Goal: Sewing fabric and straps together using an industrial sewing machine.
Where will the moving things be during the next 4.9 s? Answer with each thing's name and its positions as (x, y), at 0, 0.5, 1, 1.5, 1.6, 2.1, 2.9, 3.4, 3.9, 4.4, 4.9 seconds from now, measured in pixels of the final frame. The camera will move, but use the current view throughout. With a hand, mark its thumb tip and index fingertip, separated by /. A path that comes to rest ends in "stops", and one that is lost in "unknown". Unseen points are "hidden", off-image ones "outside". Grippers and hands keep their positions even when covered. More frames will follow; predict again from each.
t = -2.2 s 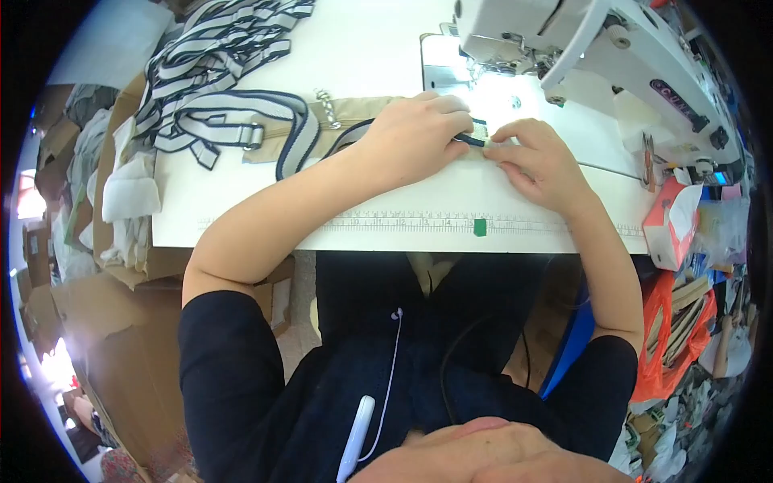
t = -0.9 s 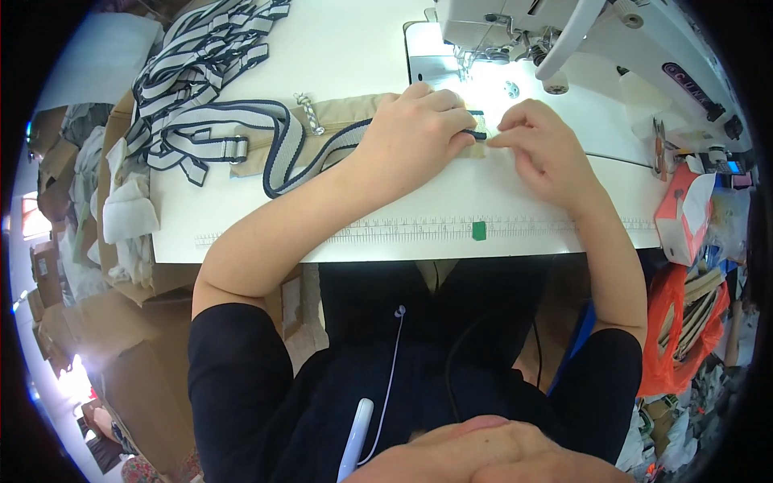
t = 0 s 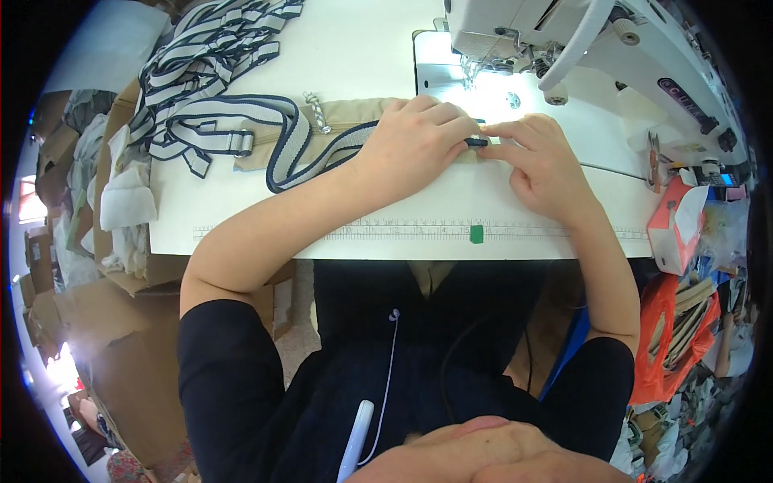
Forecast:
navy-edged grey strap: (287, 147) (291, 125) (291, 113) (292, 112) (293, 109) (298, 103) (303, 103) (279, 114) stops
beige zipper panel with blue lining: (347, 118) (343, 95) (345, 86) (347, 84) (346, 81) (346, 77) (350, 81) (336, 85) stops
beige fabric strip with white backing: (126, 200) (126, 200) (126, 200) (126, 200) (126, 200) (126, 200) (126, 200) (126, 200) (132, 215) (321, 189) (332, 178)
left hand: (457, 144)/(466, 133) (451, 114)/(456, 105) (452, 98)/(457, 90) (454, 99)/(459, 90) (454, 92)/(460, 83) (454, 84)/(456, 76) (456, 105)/(461, 85) (181, 147)/(195, 124) (190, 158)/(187, 152) (323, 196)/(335, 153) (209, 208)/(221, 190)
right hand: (520, 166)/(489, 154) (514, 146)/(481, 122) (512, 137)/(484, 113) (508, 141)/(481, 119) (509, 134)/(481, 113) (506, 123)/(481, 103) (499, 133)/(477, 110) (497, 133)/(467, 110) (489, 139)/(465, 110) (466, 178)/(454, 166) (488, 180)/(473, 178)

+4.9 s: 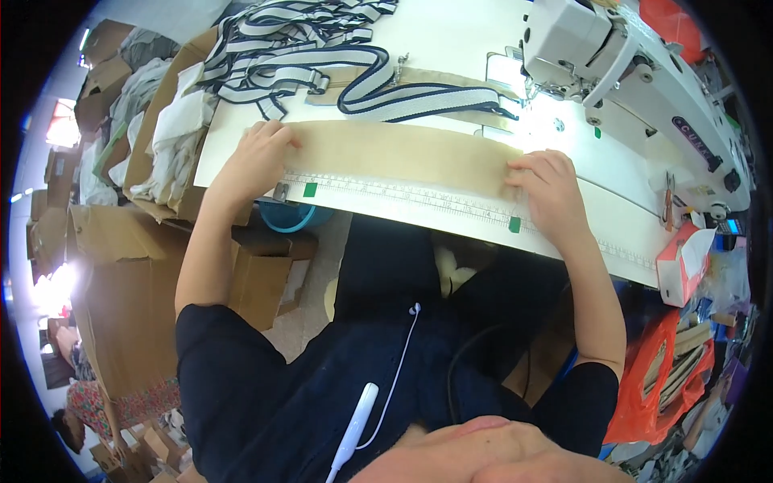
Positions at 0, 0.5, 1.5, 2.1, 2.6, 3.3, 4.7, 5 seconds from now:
navy-edged grey strap: (366, 87) (393, 109) (323, 69) hidden hidden hidden (377, 48) (377, 48)
beige zipper panel with blue lining: (419, 78) (418, 85) (422, 140) (435, 117) (447, 100) (473, 115) (411, 79) (411, 79)
beige fabric strip with white backing: (399, 153) (402, 158) (288, 117) stops
blue fabric strip: hidden hidden hidden hidden (539, 434) (569, 400) (431, 173) (429, 107)
left hand: (274, 152)/(290, 139) (439, 107)/(434, 75) (386, 132)/(428, 130) (396, 128)/(428, 123) (410, 120)/(436, 100) (424, 146)/(454, 128) (314, 142)/(318, 139) (308, 71)/(294, 72)
right hand: (529, 187)/(518, 182) (525, 163)/(525, 145) (522, 163)/(514, 151) (527, 254)/(520, 240) (525, 455)/(537, 451) (568, 394)/(576, 393) (564, 200)/(565, 207) (553, 144)/(567, 160)

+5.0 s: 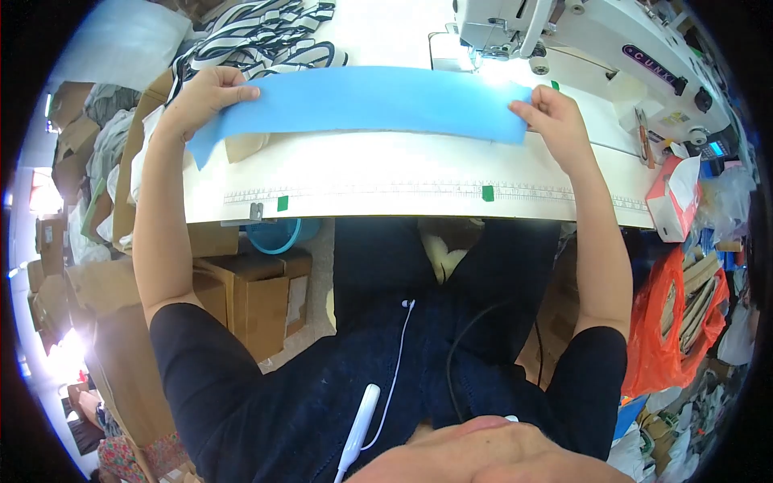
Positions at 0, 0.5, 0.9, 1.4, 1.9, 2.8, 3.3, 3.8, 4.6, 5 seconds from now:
beige zipper panel with blue lining: (352, 79) (352, 79) (352, 79) (352, 79) (352, 79) (352, 79) (470, 99) (423, 89) (349, 82) (348, 83)
blue fabric strip: (374, 100) (362, 97) (358, 112) (359, 106) (354, 109) stops
left hand: (255, 95)/(243, 99) (434, 82)/(424, 55) (455, 123)/(451, 77) (448, 126)/(454, 86) (466, 121)/(453, 88) (457, 123)/(454, 85) (454, 130)/(450, 108) (463, 128)/(449, 101) (463, 114)/(455, 98) (470, 107)/(453, 100)
right hand: (506, 106)/(525, 118) (477, 109)/(504, 110) (472, 115)/(489, 96) (476, 119)/(488, 97) (483, 118)/(488, 80) (479, 121)/(480, 83) (479, 131)/(489, 115) (482, 116)/(491, 114) (481, 124)/(492, 117) (480, 120)/(486, 112)

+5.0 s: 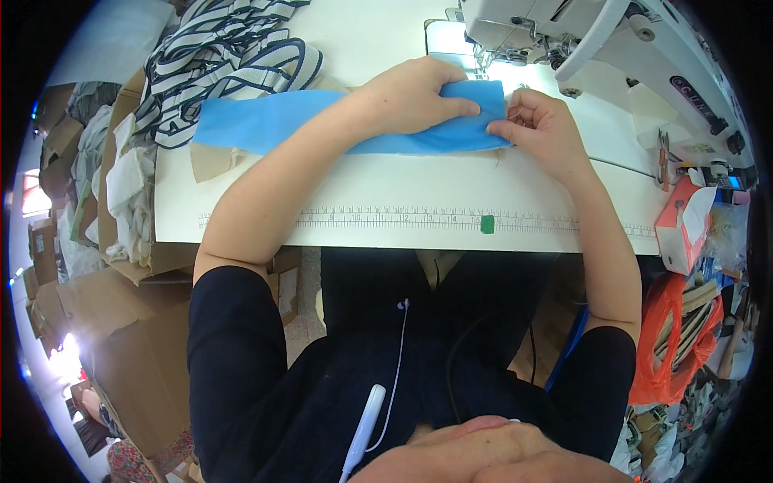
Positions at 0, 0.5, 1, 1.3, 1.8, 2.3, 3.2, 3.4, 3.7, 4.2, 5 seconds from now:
beige zipper panel with blue lining: (329, 85) (330, 85) (329, 87) (348, 102) (375, 127) (365, 128) hidden hidden hidden (333, 78) (330, 84)
beige fabric strip with white backing: (215, 162) (216, 161) (215, 163) (212, 162) (388, 138) (390, 135) (396, 140) (396, 140) (398, 145) (218, 157) (218, 152)
blue fabric strip: (336, 118) (338, 119) (336, 119) (346, 122) (372, 114) (370, 112) (372, 114) (371, 114) (372, 125) (345, 116) (347, 123)
left hand: (476, 115)/(455, 103) (480, 110)/(456, 105) (474, 107)/(455, 103) (459, 96)/(442, 94) (470, 117)/(452, 102) (472, 113)/(456, 101) (475, 110)/(452, 98) (472, 108)/(450, 96) (475, 107)/(454, 82) (471, 144)/(485, 121) (470, 154)/(481, 126)
right hand: (487, 129)/(494, 119) (487, 135)/(492, 117) (487, 132)/(493, 114) (498, 162)/(495, 139) (507, 169)/(505, 149) (522, 157)/(506, 142) (520, 151)/(496, 140) (519, 151)/(494, 138) (522, 154)/(495, 141) (520, 164)/(496, 144) (525, 162)/(497, 133)

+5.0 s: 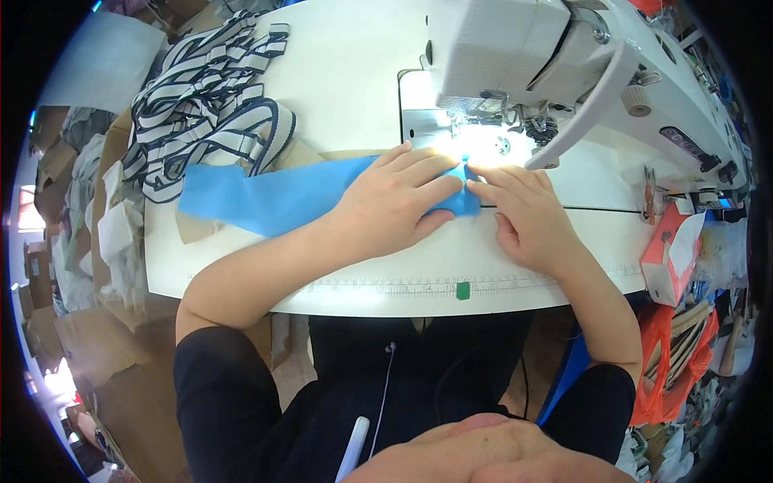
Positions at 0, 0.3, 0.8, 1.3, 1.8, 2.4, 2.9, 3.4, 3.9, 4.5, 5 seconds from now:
navy-edged grey strap: (260, 126) (261, 125) (261, 127) (262, 124) (262, 125) (265, 106) stops
beige zipper panel with blue lining: (300, 153) (299, 154) (299, 155) (301, 154) (301, 152) (303, 124) (302, 120) (302, 121) (309, 121) (303, 124) (300, 128)
beige fabric strip with white backing: (198, 227) (196, 229) (196, 230) (198, 228) (198, 231) (203, 213) stops
blue fabric strip: (320, 191) (319, 190) (317, 190) (319, 190) (318, 188) (314, 157) (314, 155) (312, 157) (314, 156) (310, 158) (309, 164)
left hand: (444, 215)/(455, 187) (446, 216)/(454, 188) (449, 209)/(452, 188) (448, 209)/(456, 186) (443, 200)/(452, 182) (440, 171)/(446, 156) (445, 172)/(449, 158) (441, 169)/(443, 156) (446, 169)/(447, 156) (436, 163)/(443, 153) (439, 162)/(441, 153)
right hand: (501, 217)/(472, 191) (503, 213)/(474, 187) (507, 206)/(475, 186) (499, 210)/(473, 181) (498, 209)/(472, 181) (497, 188)/(471, 161) (500, 192)/(473, 164) (500, 188)/(471, 160) (500, 185)/(472, 162) (499, 184)/(467, 174) (502, 195)/(468, 175)

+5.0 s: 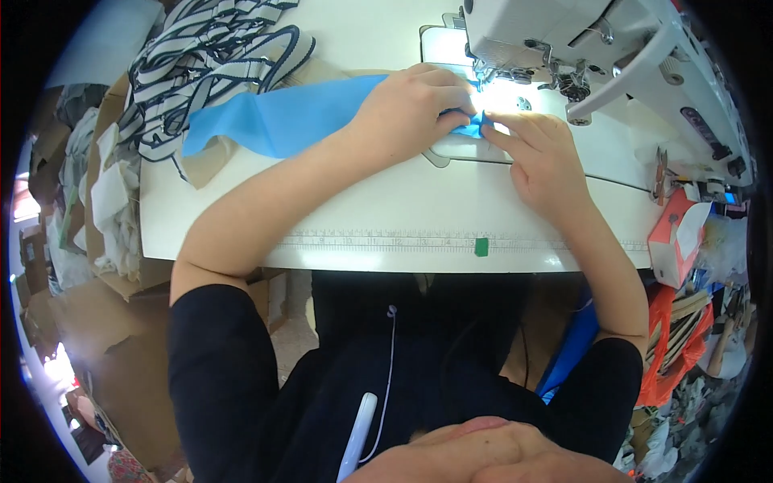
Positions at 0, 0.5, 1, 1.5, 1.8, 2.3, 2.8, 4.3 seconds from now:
navy-edged grey strap: (278, 51) (282, 50) (279, 47) (275, 42) (277, 39) (276, 36) (253, 47) (388, 257)
beige zipper panel with blue lining: (316, 74) (324, 70) (319, 66) hidden hidden hidden hidden (437, 248)
beige fabric strip with white backing: (205, 162) (207, 161) (207, 156) (207, 158) (213, 150) (215, 147) (213, 146) (389, 345)
blue fabric strip: (324, 111) (327, 107) (325, 99) (322, 89) (322, 82) (321, 68) (317, 68) (512, 276)
left hand: (462, 116)/(464, 108) (464, 114)/(466, 104) (463, 101)/(464, 91) (463, 93)/(467, 80) (461, 90)/(462, 76) (454, 84)/(459, 65) (448, 76)/(452, 58) (566, 193)/(522, 127)
right hand: (522, 156)/(490, 132) (520, 155)/(492, 129) (523, 143)/(491, 116) (528, 135)/(495, 108) (529, 128)/(495, 104) (529, 121)/(496, 99) (524, 118)/(494, 98) unknown

